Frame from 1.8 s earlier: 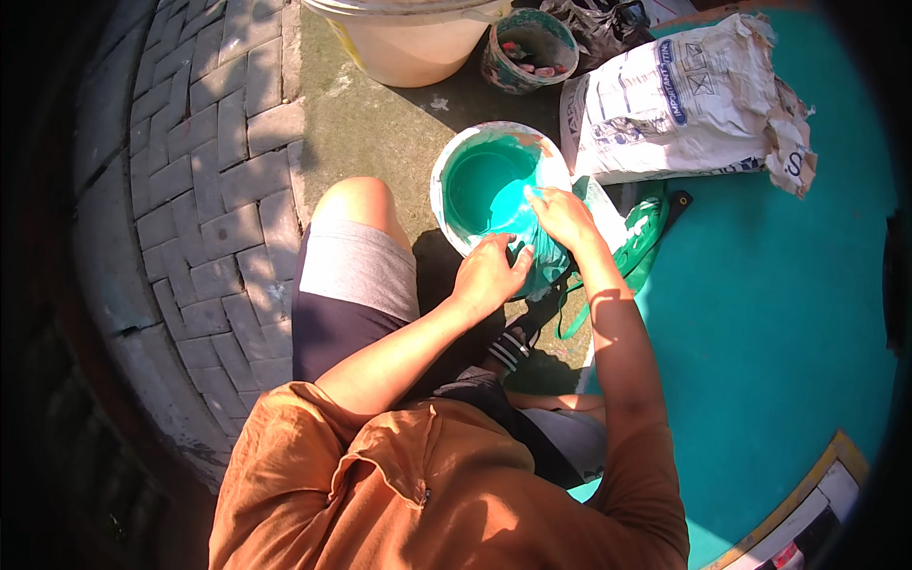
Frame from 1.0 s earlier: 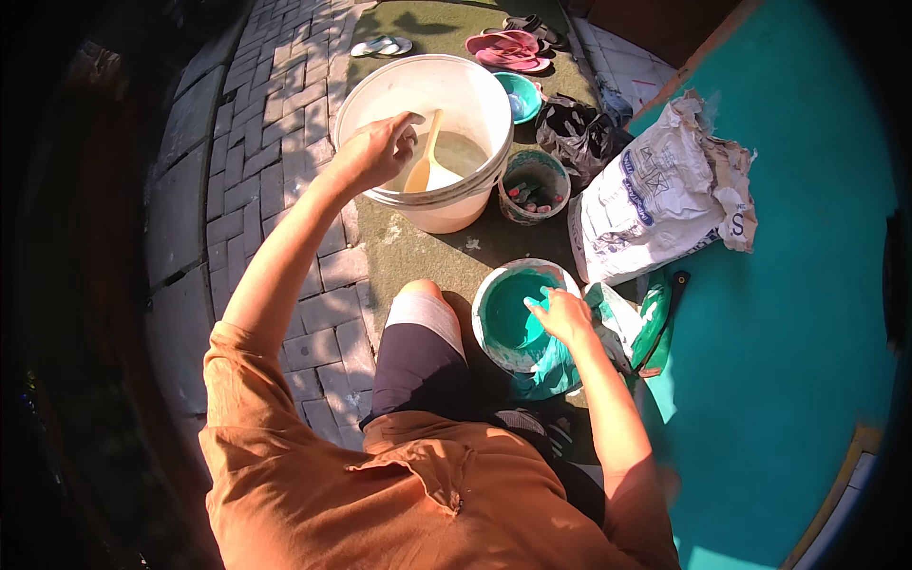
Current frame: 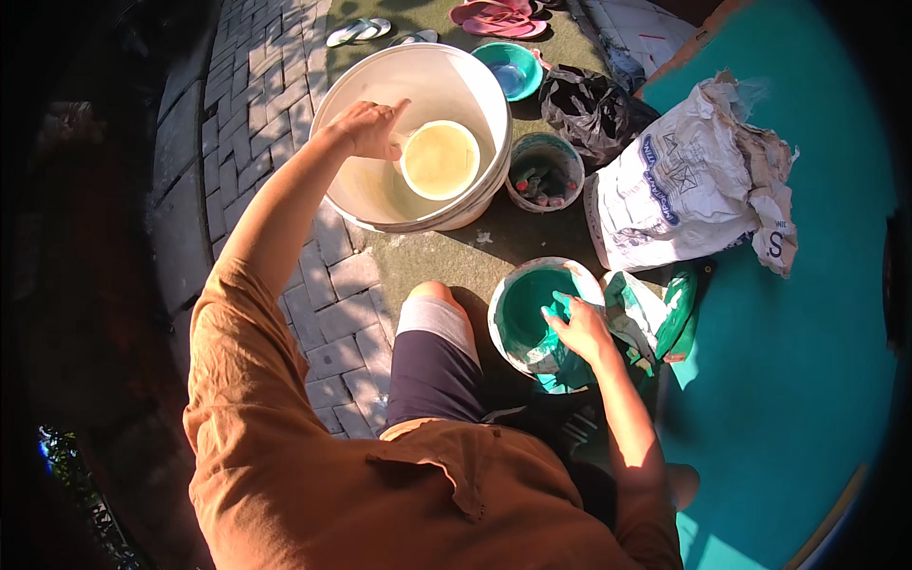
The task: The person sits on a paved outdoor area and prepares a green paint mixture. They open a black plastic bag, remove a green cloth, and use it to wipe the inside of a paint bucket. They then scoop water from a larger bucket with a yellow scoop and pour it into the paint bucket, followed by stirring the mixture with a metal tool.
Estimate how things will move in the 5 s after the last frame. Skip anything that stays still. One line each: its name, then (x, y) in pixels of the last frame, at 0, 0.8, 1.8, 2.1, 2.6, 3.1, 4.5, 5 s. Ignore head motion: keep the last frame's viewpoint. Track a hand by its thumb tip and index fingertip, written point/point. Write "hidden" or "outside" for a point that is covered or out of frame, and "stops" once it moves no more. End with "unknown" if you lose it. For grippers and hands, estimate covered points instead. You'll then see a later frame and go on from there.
pale yellow water scoop: (437, 158) (501, 261) (500, 298) (520, 290) (506, 301) (515, 291) (526, 290) (519, 292)
green cloth: (564, 359) (586, 378) (596, 365) stops
left hand: (392, 154)/(404, 100) (407, 310)/(372, 233) (458, 346)/(433, 302) (478, 334)/(466, 289) (472, 344)/(465, 302) (480, 343)/(479, 302) (486, 341)/(488, 297) (477, 343)/(484, 301)
right hand: (545, 314)/(562, 295) (539, 302)/(553, 295) (528, 290)/(526, 290) (546, 282)/(537, 277) (523, 285)/(516, 282) (523, 280)/(520, 276) (521, 283)/(516, 288) (527, 278)/(526, 279)

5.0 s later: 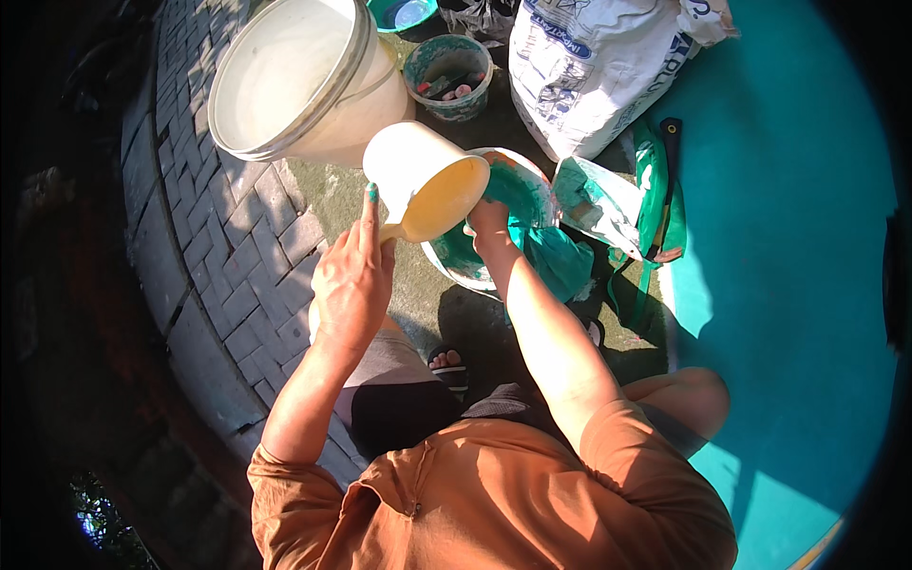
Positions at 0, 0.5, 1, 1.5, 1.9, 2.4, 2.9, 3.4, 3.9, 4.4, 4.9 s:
pale yellow water scoop: (425, 181) (433, 182) (435, 175) (437, 170) (440, 168) (429, 178) (436, 159) (460, 143) (503, 126) (472, 61) (484, 7)
left hand: (386, 249)/(367, 189) (394, 248)/(379, 188) (397, 243)/(383, 182) (397, 241)/(383, 179) (398, 239)/(382, 179) (388, 241)/(340, 186) (413, 230)/(346, 201) (442, 226)/(397, 203) (389, 156)/(394, 166) (431, 76)/(439, 75) (457, 41)/(464, 39)
right hand: (464, 187)/(467, 191) (469, 189)/(465, 185) (464, 188)/(462, 192) (464, 190)/(462, 192) (470, 180)/(463, 180) (458, 201)/(456, 197) (462, 232)/(454, 224) (467, 187)/(454, 193) (526, 166)/(522, 179) (494, 108)/(509, 114) (491, 43)/(513, 41)

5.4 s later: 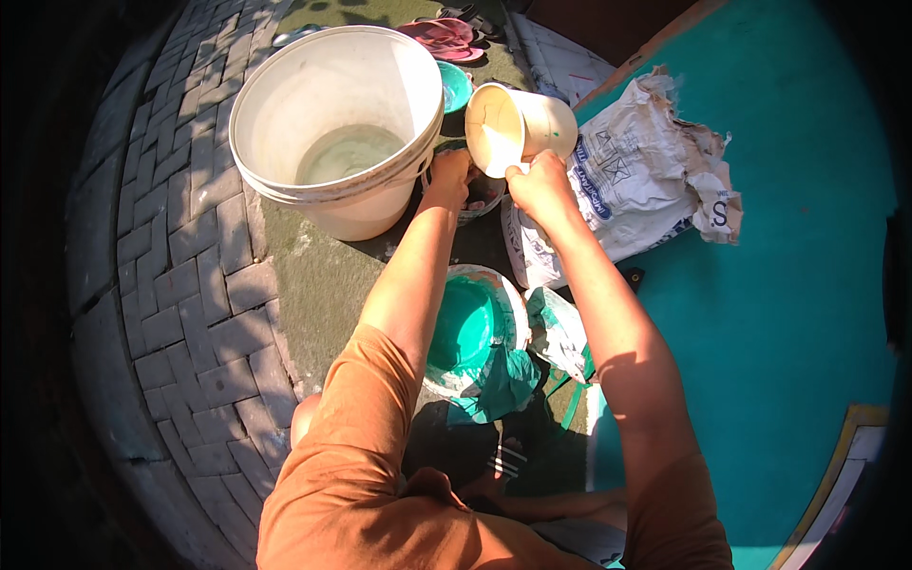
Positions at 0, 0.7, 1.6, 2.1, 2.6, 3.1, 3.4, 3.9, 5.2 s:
pale yellow water scoop: (520, 130) (528, 132) (517, 125) (525, 129) (525, 126) (525, 128) (523, 124) (528, 117) (330, 163)
left hand: (467, 150)/(474, 152) (471, 149)/(467, 148) (460, 146)/(463, 150) (466, 158)/(450, 139) (470, 156)/(466, 140) (457, 159)/(467, 170) (469, 150)/(472, 157) (475, 162)/(470, 171) (407, 232)/(393, 233)
right hand: (514, 168)/(532, 170) (533, 174)/(544, 180) (523, 170)/(540, 174) (528, 174)/(550, 176) (529, 171)/(550, 172) (527, 175)/(549, 171) (516, 177)/(540, 162) (537, 166)/(537, 177) (366, 101)/(368, 107)

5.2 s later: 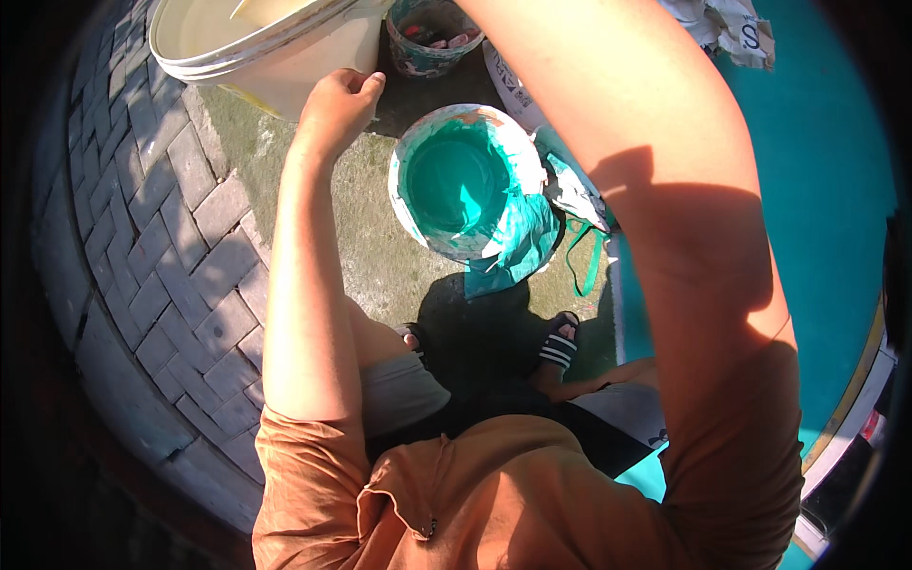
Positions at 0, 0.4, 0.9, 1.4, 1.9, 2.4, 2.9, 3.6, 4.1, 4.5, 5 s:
pale yellow water scoop: (271, 11) outside outside hidden hidden hidden hidden hidden hidden hidden hidden
metal putty knife: (573, 185) (573, 185) (573, 185) (568, 170) (576, 160) (499, 174) (454, 165) (452, 187) (458, 167) (466, 196) (472, 150)
left hand: (382, 76)/(365, 86) (393, 67)/(372, 80) (419, 75)/(394, 91) (414, 68)/(385, 89) (414, 59)/(393, 78) (411, 56)/(390, 74) (399, 53)/(379, 81) (404, 53)/(381, 75) (405, 49)/(384, 73) (394, 49)/(375, 71) (396, 46)/(380, 64)
right hand: outside (652, 93)/(637, 86) (616, 231)/(618, 224) (592, 197)/(591, 191) (593, 194)/(608, 188) (543, 180)/(539, 166) (483, 156)/(477, 149) (487, 184)/(486, 183) (485, 171)/(480, 167) (485, 194)/(489, 198) (486, 127)/(486, 125)

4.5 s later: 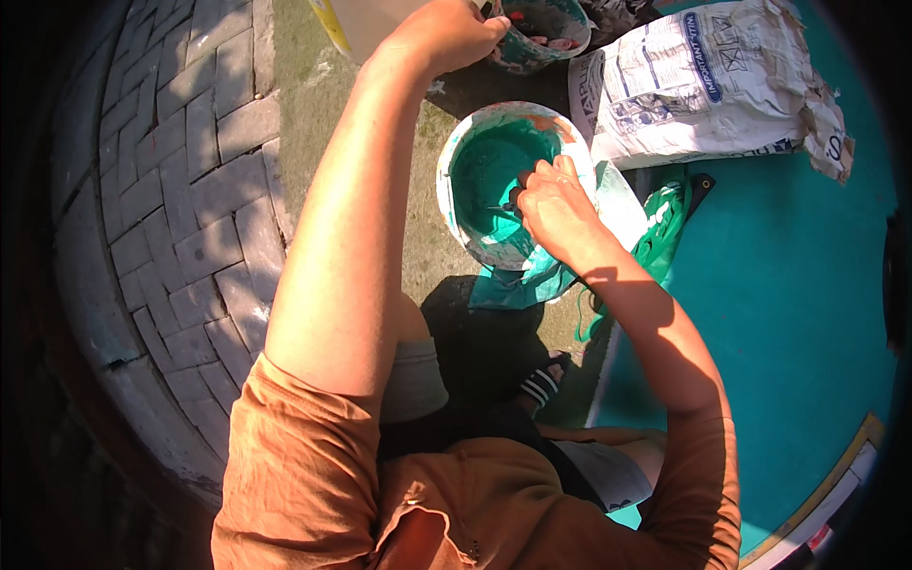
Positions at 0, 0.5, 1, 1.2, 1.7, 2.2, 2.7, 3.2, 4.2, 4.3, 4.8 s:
metal putty knife: (513, 201) (533, 157) (526, 146) (514, 161) (534, 175) (499, 191) (534, 185) (504, 183) (496, 198) (500, 214) (529, 163)
left hand: (507, 21)/(474, 36) (510, 18)/(482, 31) (512, 20)/(486, 37) (510, 19)/(484, 32) (508, 21)/(485, 32) (510, 20)/(491, 34) (513, 22)/(487, 38) (513, 25)/(480, 40) (515, 24)/(492, 42) stops
right hand: (533, 206)/(535, 211) (555, 139)/(554, 138) (547, 129)/(541, 137) (532, 158)/(528, 153) (560, 179)/(563, 168) (526, 205)/(525, 194) (559, 190)/(557, 176) (532, 196)/(525, 183) (526, 207)/(525, 197) (526, 220)/(525, 213) (557, 158)/(556, 145)

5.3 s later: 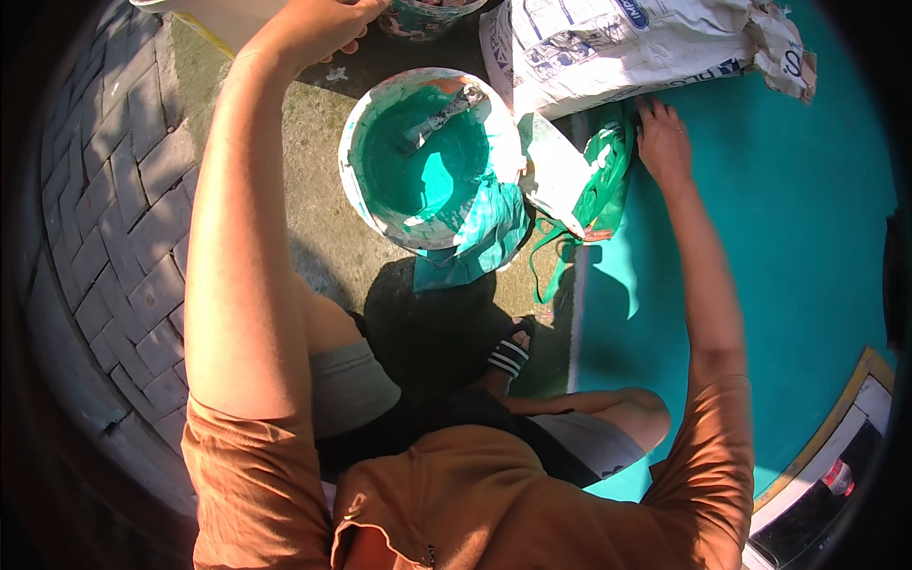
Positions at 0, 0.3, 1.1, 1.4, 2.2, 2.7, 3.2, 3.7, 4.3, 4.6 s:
metal putty knife: (440, 118) (440, 118) (440, 118) (440, 118) (440, 118) (440, 118) (440, 118) (440, 118) (441, 141) (434, 132)
hammer with black and yellow handle: (627, 171) (625, 176) (735, 246) (685, 61) outside hidden hidden hidden hidden hidden
left hand: (387, 0)/(360, 26) outside/(359, 26) outside/(399, 12) unknown
right hand: (648, 127)/(643, 108) (654, 137)/(646, 122) (811, 263)/(816, 244) (812, 121)/(809, 125) unknown

